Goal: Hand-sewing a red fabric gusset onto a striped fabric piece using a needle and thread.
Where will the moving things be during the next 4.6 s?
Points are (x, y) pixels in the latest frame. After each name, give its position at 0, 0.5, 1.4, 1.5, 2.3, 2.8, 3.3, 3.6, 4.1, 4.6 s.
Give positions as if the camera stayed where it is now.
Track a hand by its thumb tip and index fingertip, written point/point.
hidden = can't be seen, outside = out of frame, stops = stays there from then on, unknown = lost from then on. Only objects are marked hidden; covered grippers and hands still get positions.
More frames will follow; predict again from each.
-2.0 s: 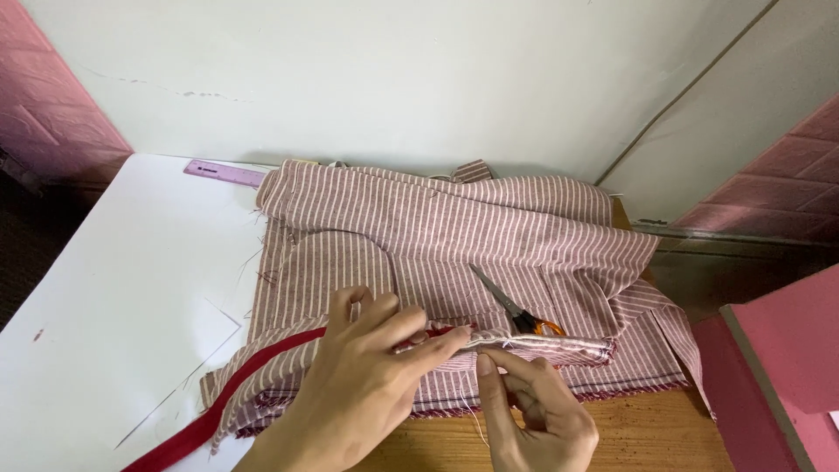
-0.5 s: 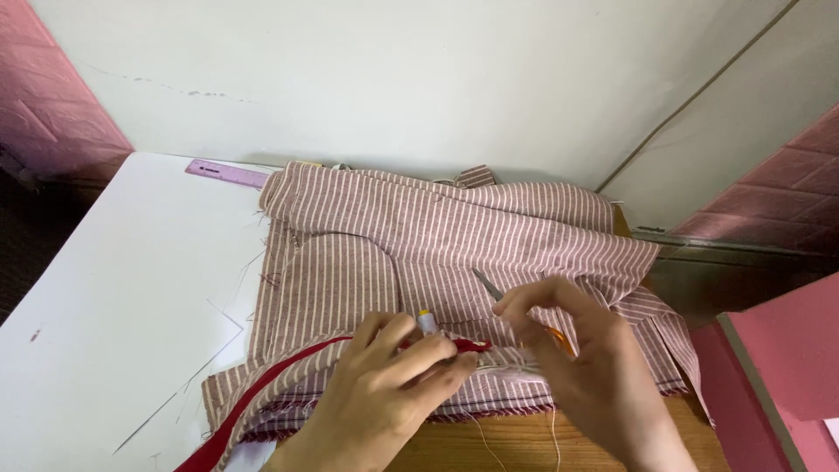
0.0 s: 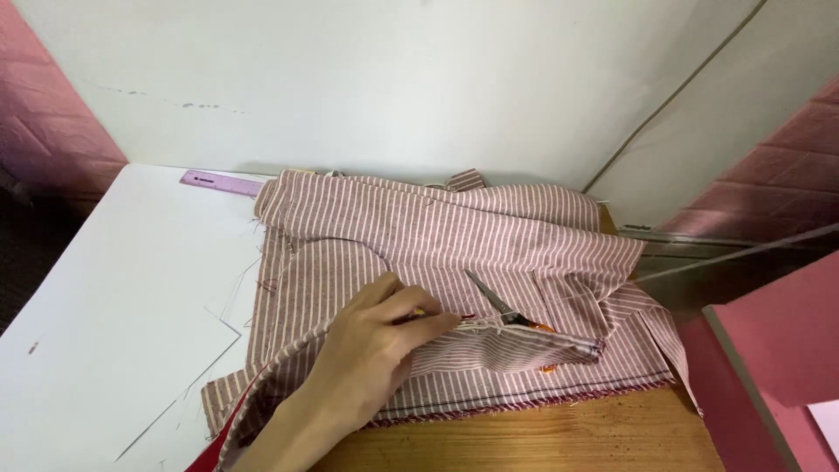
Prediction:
striped fabric piece with red zipper gusset: (443, 342) (445, 348) (435, 361) (439, 354) (447, 316) (451, 302) (455, 301) (455, 298) (458, 297) (453, 306)
sewing needle with white thread: hidden hidden (527, 380) (529, 374) (537, 338) (541, 317) (531, 311) hidden hidden hidden
left hand: (428, 341)/(458, 320) (410, 333)/(458, 329) (404, 425)/(442, 315) (415, 425)/(456, 308) (453, 377)/(474, 279) (446, 338)/(434, 289) (446, 318)/(471, 283) (434, 317)/(460, 285) (432, 313)/(460, 284) (427, 329)/(455, 296)

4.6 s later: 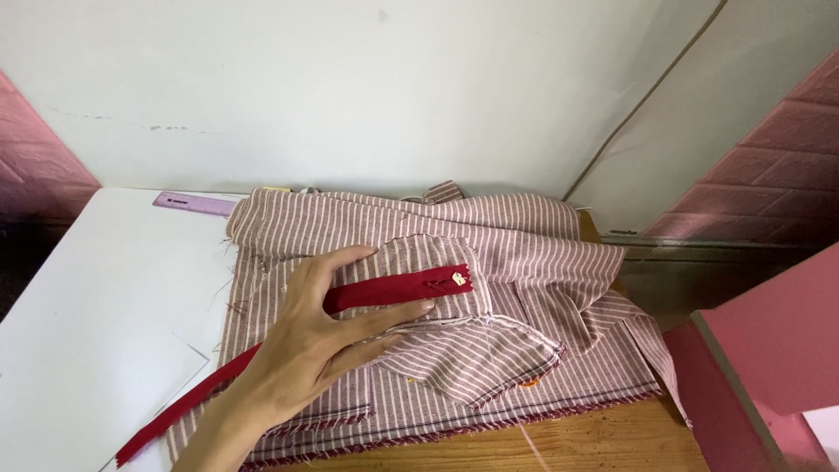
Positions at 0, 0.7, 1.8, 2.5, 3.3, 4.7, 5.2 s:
striped fabric piece with red zipper gusset: (417, 323) (416, 330) (414, 334) (414, 337) (414, 333) (402, 332) (402, 338)
left hand: (392, 348)/(417, 313) (386, 351)/(412, 318) (386, 354)/(411, 324) (380, 367)/(412, 335) (386, 370)/(415, 337) (419, 377)/(423, 337) (419, 376)/(427, 322)
right hand: (622, 446)/(600, 441) (469, 364)/(472, 351) (470, 364)/(470, 351) (472, 368)/(470, 355) (477, 361)/(484, 350) (475, 348)/(486, 347) (482, 344)/(487, 346)

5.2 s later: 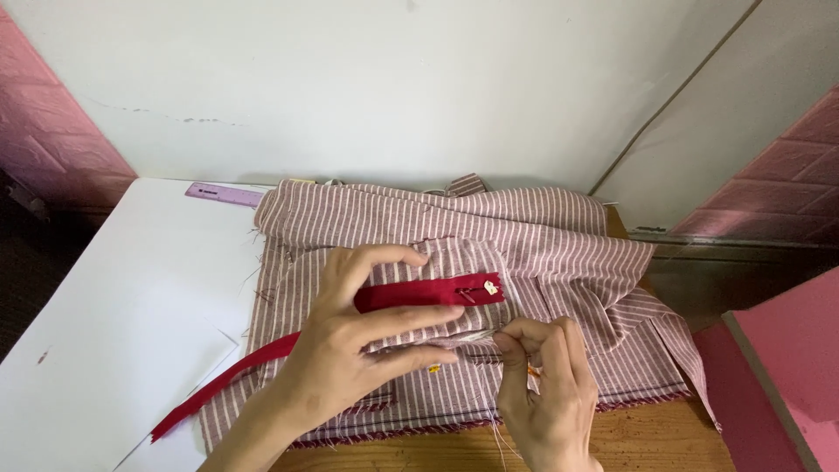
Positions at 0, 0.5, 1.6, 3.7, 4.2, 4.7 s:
striped fabric piece with red zipper gusset: (426, 325) (414, 311) (416, 323) (413, 307) (416, 314) (414, 314)
left hand: (442, 364)/(451, 309) (450, 344)/(452, 320) (444, 345)/(444, 329) (432, 324)/(440, 309) (421, 332)/(423, 310) (424, 345)/(424, 326)

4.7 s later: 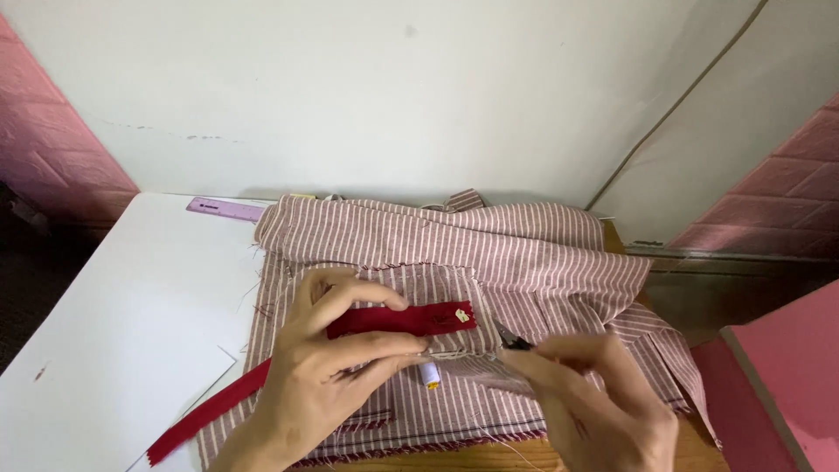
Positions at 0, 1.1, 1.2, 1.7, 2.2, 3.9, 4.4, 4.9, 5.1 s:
striped fabric piece with red zipper gusset: (409, 330) (405, 335) (404, 334) (412, 338) (420, 339) (381, 277) (369, 281) (384, 312) (384, 329)
sewing needle with white thread: (497, 351) (459, 365) (459, 362) (461, 355) (466, 361) hidden hidden hidden hidden
left hand: (419, 361)/(418, 343) (423, 361)/(423, 340) (422, 362)/(423, 340) (436, 362)/(436, 349) (442, 371)/(442, 347) (386, 287)/(391, 271) (365, 304)/(369, 287) (389, 340)/(389, 328) (373, 351)/(376, 336)
right hand: (537, 360)/(509, 366) (468, 378)/(463, 365) (467, 377)/(464, 365) (464, 377)/(467, 354) (474, 378)/(478, 358) unknown

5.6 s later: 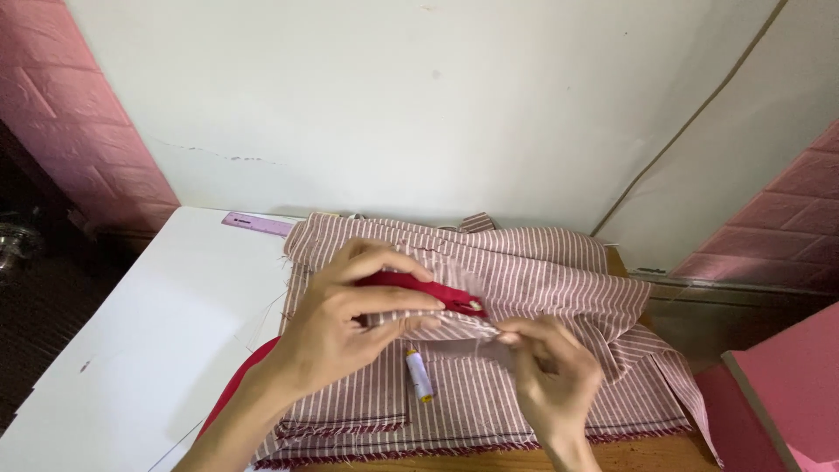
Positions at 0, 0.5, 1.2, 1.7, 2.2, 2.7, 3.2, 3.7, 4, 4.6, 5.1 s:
striped fabric piece with red zipper gusset: (419, 309) (439, 306) (440, 303) (440, 306) (440, 306) (440, 307) (441, 311) (439, 316) stops
left hand: (425, 328)/(436, 301) (433, 328)/(448, 306) (440, 331)/(450, 313) (430, 333)/(450, 315) (431, 333)/(450, 315) (431, 335)/(451, 316) (434, 340)/(451, 324) (431, 340)/(452, 326) (431, 341)/(450, 329) (431, 339)/(451, 321) (430, 344)/(455, 330)
right hand: (513, 336)/(507, 327) (534, 331)/(532, 299) (484, 361)/(477, 354) (465, 369)/(466, 356) (466, 368)/(464, 356) (469, 366)/(465, 355) (473, 364)/(465, 354) (480, 365)/(477, 344) (479, 366)/(476, 345) (475, 361)/(476, 348) (477, 358)/(481, 350)

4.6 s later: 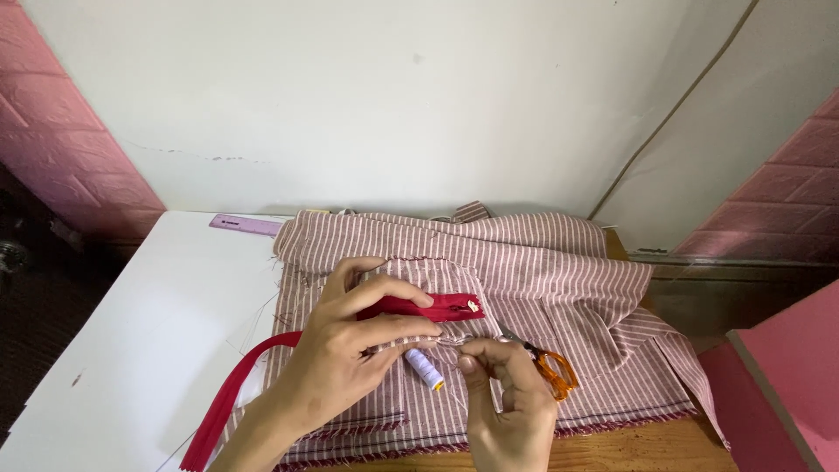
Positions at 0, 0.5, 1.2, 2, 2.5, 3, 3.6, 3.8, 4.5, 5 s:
striped fabric piece with red zipper gusset: (425, 319) (429, 323) (419, 304) (423, 301) (417, 307) (403, 303) (396, 293) (403, 299) (387, 325) (391, 304)
left hand: (419, 342)/(437, 324) (418, 347)/(442, 333) (422, 329)/(435, 313) (396, 311)/(415, 289) (402, 324)/(402, 302) (381, 325)/(391, 276) (404, 313)/(431, 200) (419, 312)/(466, 189) (380, 274)/(381, 209) (369, 271)/(400, 187)
right hand: (466, 362)/(467, 348) (469, 358)/(473, 350) (673, 247)/(656, 244) unknown

